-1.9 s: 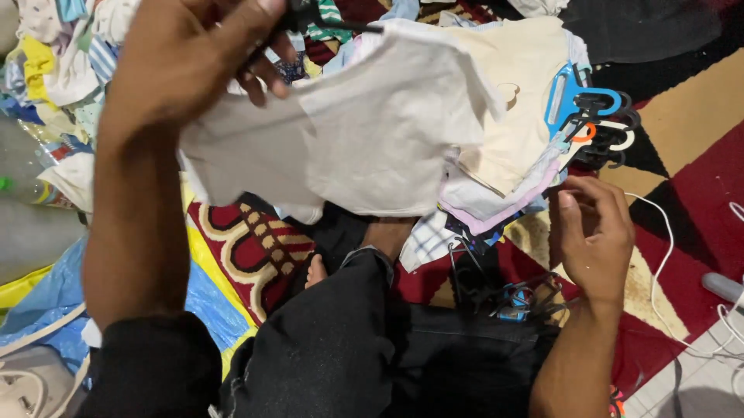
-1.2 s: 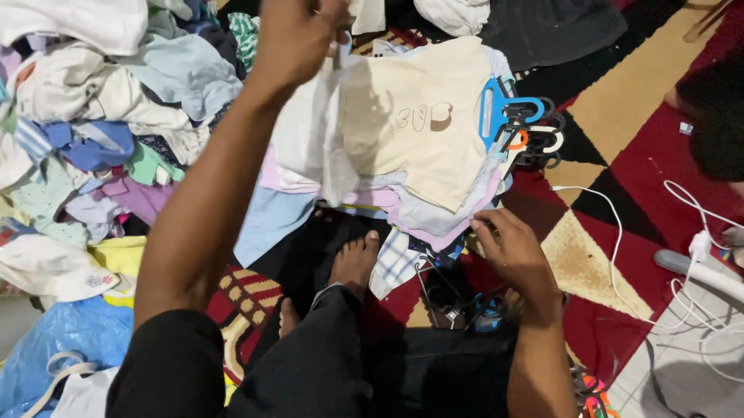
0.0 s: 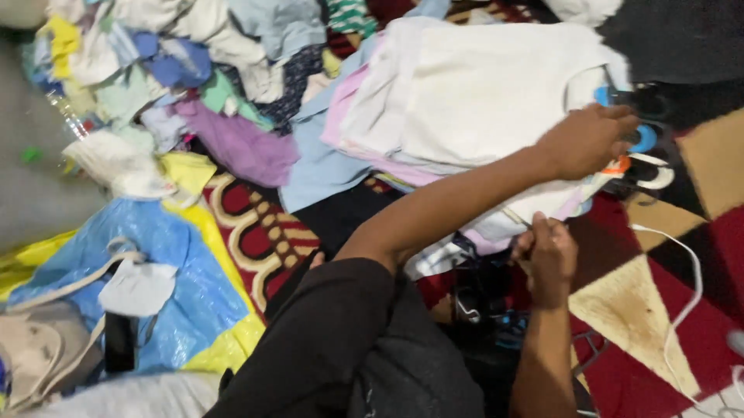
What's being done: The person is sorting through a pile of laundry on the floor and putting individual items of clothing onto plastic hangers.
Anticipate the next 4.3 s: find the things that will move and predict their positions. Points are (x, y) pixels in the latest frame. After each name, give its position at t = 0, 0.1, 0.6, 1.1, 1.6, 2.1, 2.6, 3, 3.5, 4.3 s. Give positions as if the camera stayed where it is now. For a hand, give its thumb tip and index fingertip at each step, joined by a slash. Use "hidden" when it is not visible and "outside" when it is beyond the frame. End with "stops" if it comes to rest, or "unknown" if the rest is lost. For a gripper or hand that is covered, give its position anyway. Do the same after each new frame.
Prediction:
white T-shirt on black hanger: (500, 99) (463, 99) stops
blue shirt with pale panels: (174, 60) (174, 60) (174, 60) (174, 60) (144, 53) (156, 55) (159, 68) (144, 58) (198, 71) (198, 71)
white garment with black print: (140, 8) (140, 8) (140, 8) (140, 8) (140, 8) (140, 8) (140, 8) (140, 8) (221, 45) (258, 178)
left hand: (626, 146)/(634, 126) (567, 128)/(572, 105) (219, 168)/(210, 161) (197, 131)/(177, 109) (172, 120)/(162, 108) (203, 100)/(199, 123) (216, 120)/(209, 143) (203, 92)/(190, 97) (217, 83)/(206, 74) (260, 166)/(260, 166)
right hand: (543, 216)/(534, 225) (534, 211)/(531, 225) (489, 213)/(490, 244) (512, 223)/(520, 245) (508, 220)/(518, 258) (523, 228)/(519, 257) (518, 225)/(522, 259) (518, 235)/(519, 262) (542, 243)/(543, 261) (458, 244)/(461, 226)

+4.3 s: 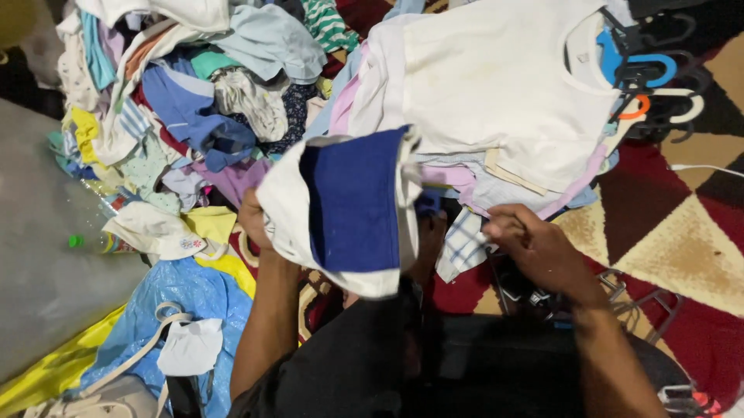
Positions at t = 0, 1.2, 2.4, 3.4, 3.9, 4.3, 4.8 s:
white garment with black print: (291, 215) (459, 191) (327, 177) stops
navy blue garment: (355, 200) (521, 237) (561, 216) (466, 208) (444, 204) (464, 210) (505, 226)
left hand: (276, 192)/(276, 192) (386, 165)/(401, 151) (468, 252)/(466, 192) (449, 222)/(464, 226) (424, 189)/(432, 187) (434, 198)/(447, 183) (440, 201)/(428, 181)
right hand: (492, 234)/(490, 215) (614, 186)/(595, 171) (683, 207)/(629, 170) (518, 223)/(512, 189) (497, 248)/(486, 251) (503, 237)/(497, 228) (586, 204)/(571, 198)

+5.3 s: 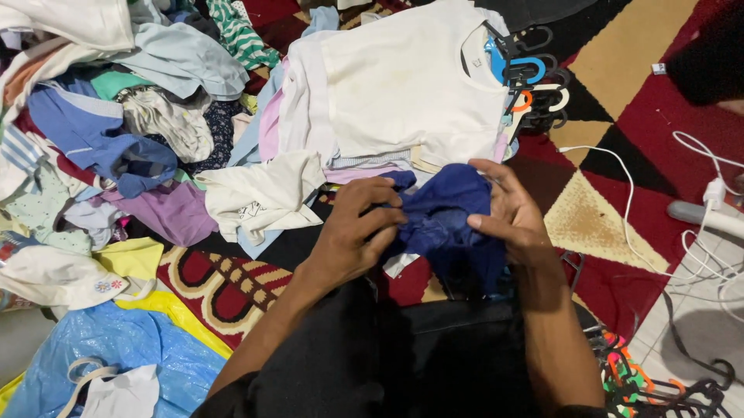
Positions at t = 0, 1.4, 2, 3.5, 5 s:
navy blue garment: (444, 218) (428, 197) (436, 202) (421, 217) (435, 251)
left hand: (401, 220)/(407, 218) (350, 202)/(338, 142) (366, 192)/(347, 205) (359, 206)/(330, 155) (406, 245)/(413, 238)
right hand: (465, 220)/(469, 160) (514, 168)/(524, 141) (526, 178)/(522, 151) (489, 191)/(521, 134) (672, 356)/(671, 345)

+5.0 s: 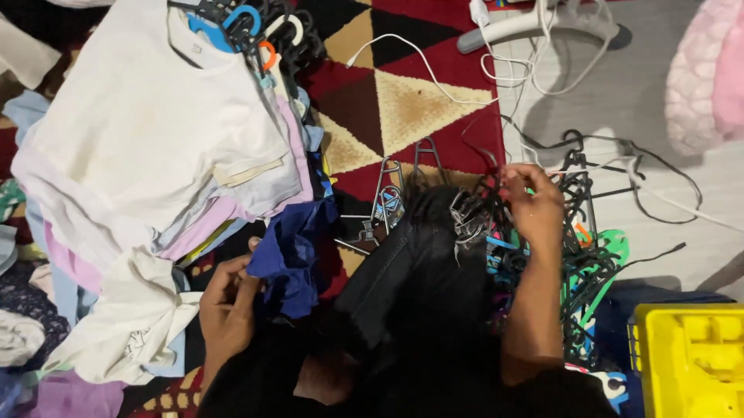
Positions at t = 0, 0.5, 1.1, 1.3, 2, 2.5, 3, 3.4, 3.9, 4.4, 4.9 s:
navy blue garment: (288, 255) (289, 257) (287, 256) (289, 255) (289, 255) (289, 255) (288, 256) (289, 259) (255, 261) (269, 208) (226, 217)
dark gray plastic hanger: hidden (603, 199) (667, 222) (638, 227) (665, 215) (656, 212) (590, 208) (567, 224) (437, 304) (355, 279) (368, 225)
left hand: (256, 275)/(258, 263) (254, 280)/(256, 264) (250, 279)/(251, 265) (251, 279)/(252, 264) (251, 280)/(254, 263) (251, 278)/(252, 264) (249, 279)/(250, 264) (251, 282)/(249, 267) (208, 275)/(207, 262) (258, 230)/(250, 225) (240, 229)/(229, 226)
right hand: (511, 177)/(506, 170) (612, 211)/(626, 203) (643, 204)/(643, 192) (596, 210)/(591, 201) (704, 176)/(733, 149) (649, 179)/(657, 167) (548, 193)/(552, 186) (561, 188)/(554, 176) (429, 311)/(418, 301) (313, 265)/(296, 257) (285, 227)/(312, 244)

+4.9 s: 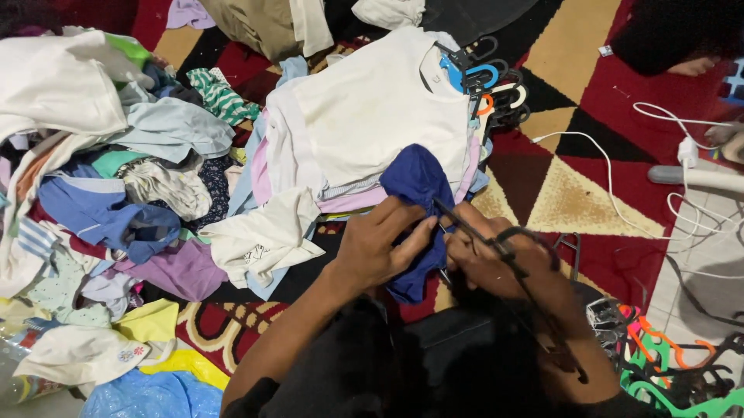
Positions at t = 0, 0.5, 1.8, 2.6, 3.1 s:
navy blue garment: (416, 209) (430, 174) (451, 173) (419, 178) (413, 167)
dark gray plastic hanger: (511, 279) (530, 229) (507, 216) (455, 199) (414, 173)
left hand: (432, 220)/(426, 214) (433, 210)/(431, 186) (443, 277)/(442, 249) (426, 255)/(416, 266) (397, 225)/(398, 239)
right hand: (444, 241)/(452, 267) (457, 196)/(457, 153) (482, 158)/(497, 138) (429, 177)/(451, 135) (422, 180)/(435, 136)

